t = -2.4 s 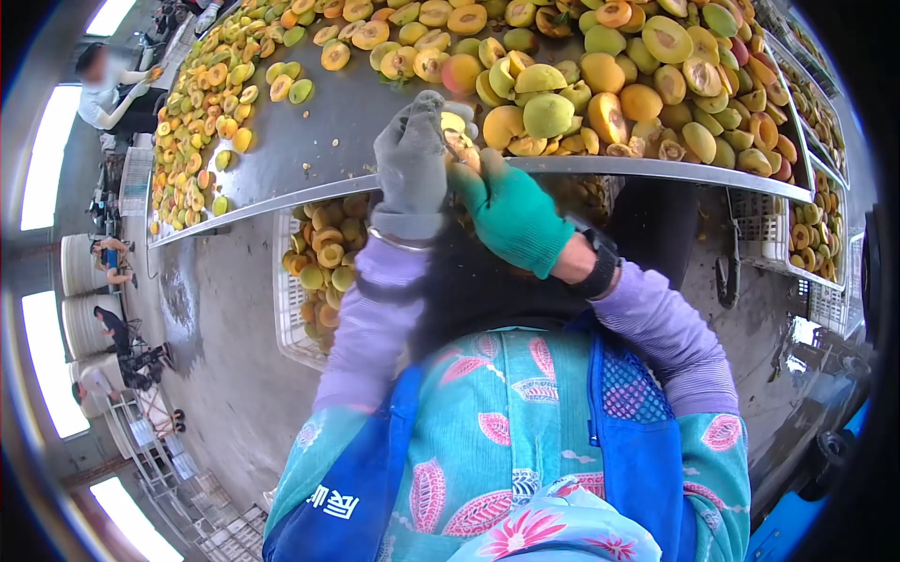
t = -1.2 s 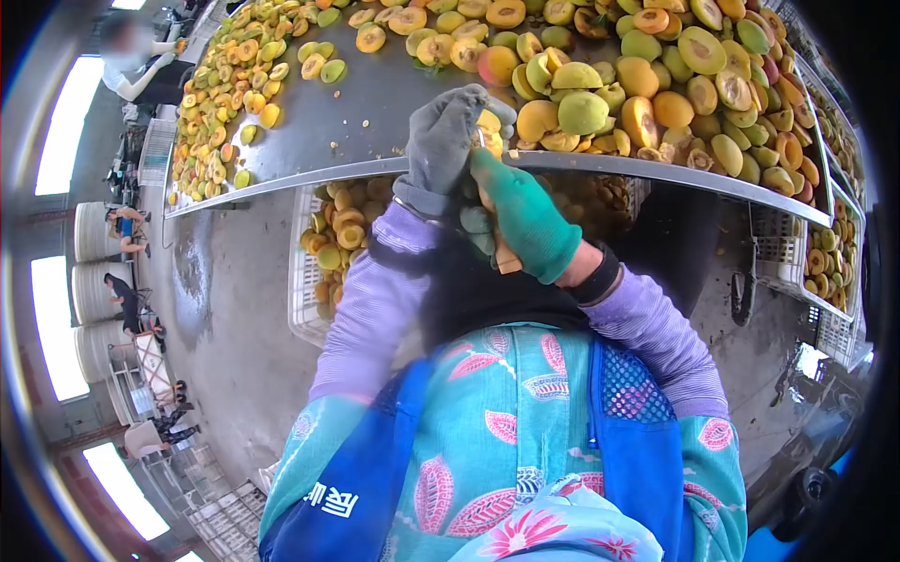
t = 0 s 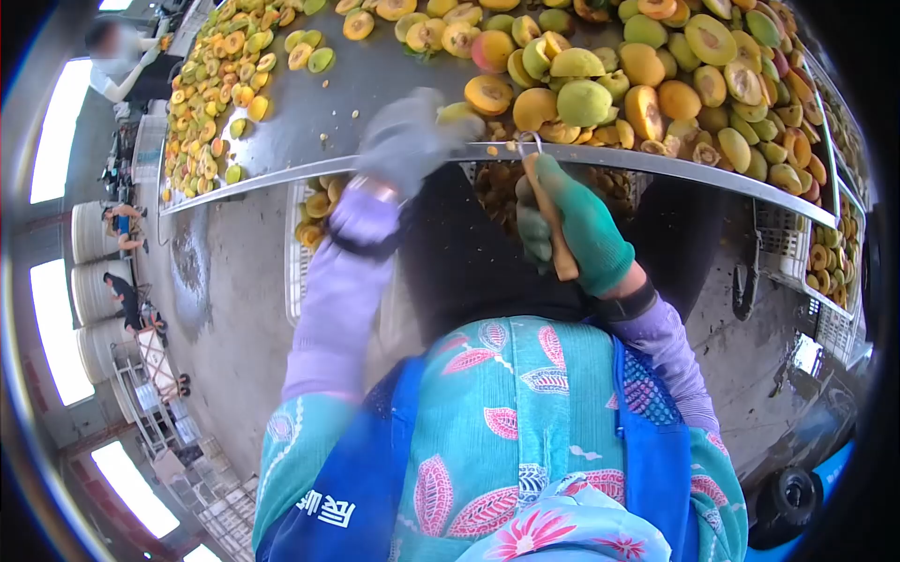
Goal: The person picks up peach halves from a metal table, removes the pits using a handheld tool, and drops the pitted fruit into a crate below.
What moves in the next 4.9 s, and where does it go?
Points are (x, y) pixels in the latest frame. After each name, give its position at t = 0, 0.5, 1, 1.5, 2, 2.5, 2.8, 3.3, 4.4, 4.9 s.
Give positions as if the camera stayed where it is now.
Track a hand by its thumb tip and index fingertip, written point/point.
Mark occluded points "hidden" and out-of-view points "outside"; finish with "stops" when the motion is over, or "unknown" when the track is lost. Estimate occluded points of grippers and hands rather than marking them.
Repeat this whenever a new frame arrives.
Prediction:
wooden-handled pitting tool: (547, 208) (484, 130) (487, 147) (503, 232) (515, 222) (525, 195) (523, 203) (521, 216) (534, 233) (503, 131)
yellow peach half: (456, 117) (463, 115) (472, 126) (506, 128) (525, 114) (531, 115) (539, 114) (526, 123) hidden hidden
orange peach half: (488, 94) (488, 94) (488, 94) (488, 94) (488, 94) (488, 94) (488, 94) (488, 94) (488, 94) (480, 115)
left hand: (443, 134)/(430, 115) (439, 92)/(468, 84) (456, 100)/(468, 95) (510, 95)/(516, 84) (520, 68)/(525, 82) (518, 91)/(538, 76) (541, 89)/(546, 77) (526, 82)/(536, 94) (383, 152)/(373, 148) (488, 108)/(494, 88)
right hand: (548, 160)/(525, 196) (482, 143)/(502, 154) (469, 159)/(493, 158) (491, 139)/(477, 174) (510, 127)/(489, 158) (516, 114)/(489, 143) (517, 119)/(487, 129) (512, 129)/(490, 163) (531, 174)/(512, 212) (501, 142)/(520, 152)

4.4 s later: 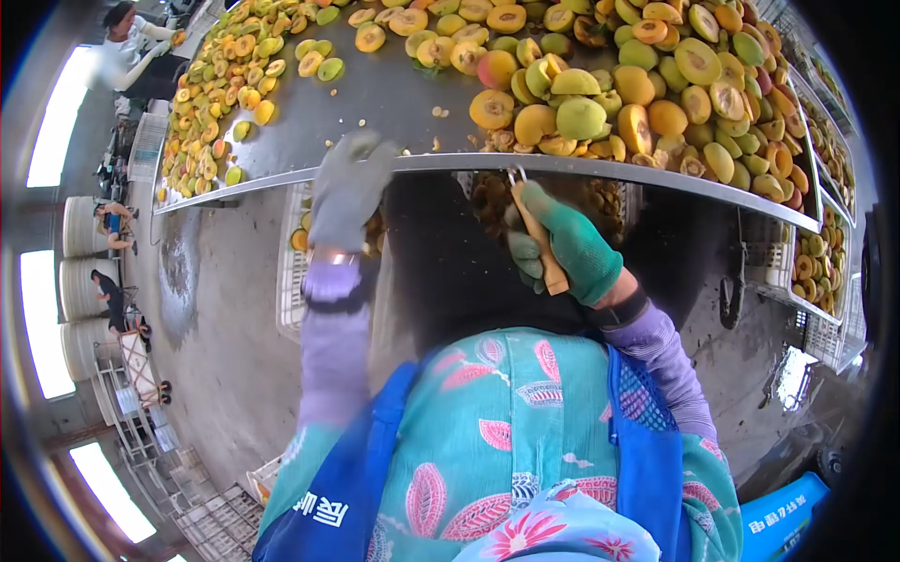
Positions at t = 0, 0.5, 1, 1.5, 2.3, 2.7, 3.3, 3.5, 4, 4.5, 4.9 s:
wooden-handled pitting tool: (536, 232) (508, 139) (509, 154) (535, 217) (556, 218) (579, 193) (521, 142) (521, 146) (525, 245) (531, 211) (515, 233)
orange peach half: (491, 110) (487, 125) (498, 139) (529, 122) hidden hidden hidden hidden hidden hidden hidden
red-blushed peach half: (496, 69) (496, 69) (496, 69) (496, 69) (496, 69) (505, 56) (500, 132) (503, 129) (523, 152) (534, 128) (352, 213)
left hand: (394, 155)/(382, 152) (497, 117)/(503, 100) (478, 99)/(499, 104) (528, 90)/(539, 102) (348, 169)/(362, 173) (501, 70)/(510, 45) (500, 113)/(506, 95) (488, 100)/(500, 94) (520, 113)/(532, 121) (536, 87)/(551, 108) (360, 181)/(364, 170)
right hand: (534, 178)/(516, 212) (507, 149)/(523, 160) (500, 161)/(511, 172) (516, 147)/(502, 175) (538, 156)/(525, 198) (574, 144)/(555, 171) (511, 156)/(528, 165) (516, 158)/(526, 170) (517, 170)/(502, 200) (529, 146)/(508, 187) (500, 180)/(497, 223)

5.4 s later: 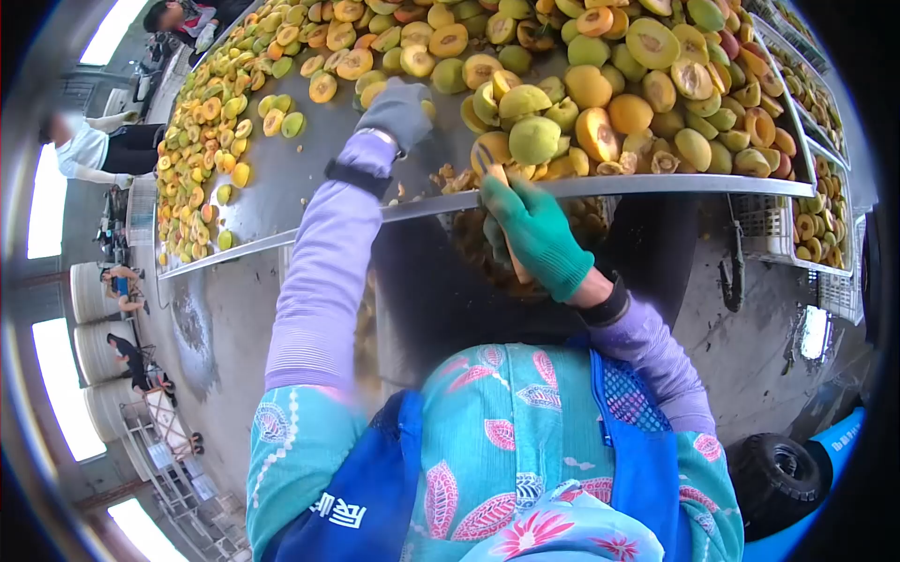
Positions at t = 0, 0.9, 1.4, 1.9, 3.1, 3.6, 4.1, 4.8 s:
wooden-handled pitting tool: (506, 214) (464, 192) (476, 273) (491, 277) (517, 220) (466, 185) (469, 214) (484, 195)
pale yellow peach half: (423, 110) (452, 170) (467, 167) (462, 170) hidden hidden hidden hidden
yellow-orange peach half: (375, 96) (375, 96) (375, 96) (375, 96) (397, 84) (448, 180) (457, 186) (478, 177)
left hand: (424, 112)/(424, 96) (429, 154)/(444, 144) (465, 139)/(473, 142) (449, 141)/(466, 143) (403, 84)/(393, 71) (448, 174)/(450, 153) (424, 157)/(443, 154) (460, 144)/(470, 142)
right hand: (487, 179)/(485, 207) (451, 201)/(456, 214) (457, 187)/(445, 224) (455, 195)/(446, 230) (511, 165)/(496, 205) (457, 191)/(468, 211) (453, 210)/(450, 230) (466, 200)/(457, 231)

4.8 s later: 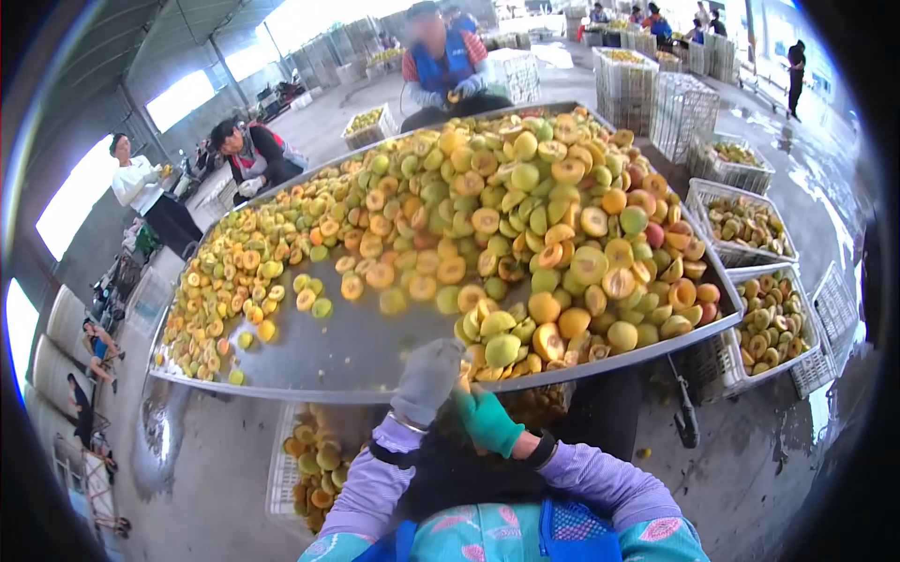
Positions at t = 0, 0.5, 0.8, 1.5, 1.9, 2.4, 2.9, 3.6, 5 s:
wooden-handled pitting tool: (465, 382) hidden hidden hidden (428, 374) (428, 379) (438, 432) (426, 448) (446, 372)
golden peach half: hidden hidden hidden (415, 371) (413, 365) (419, 366) (437, 369) (427, 396) hidden
green-skinned peach half: (449, 299) (449, 299) (449, 299) (449, 299) (449, 299) (449, 299) (449, 299) (449, 299) (428, 361)
left hand: (453, 349)/(459, 349) (421, 354)/(432, 353) (438, 347)/(446, 341) (425, 368)/(417, 348) (400, 347)/(420, 345) (400, 349)/(419, 348) (436, 339)/(442, 342) (413, 366)/(434, 373) (431, 358)/(431, 338)
right hand: (454, 383)/(446, 405) (466, 372)/(480, 352) (486, 359)/(486, 369) (446, 386)/(450, 391) (420, 383)/(436, 387) (419, 386)/(432, 390) (423, 381)/(417, 398) (413, 406)/(411, 430) (442, 381)/(455, 388)

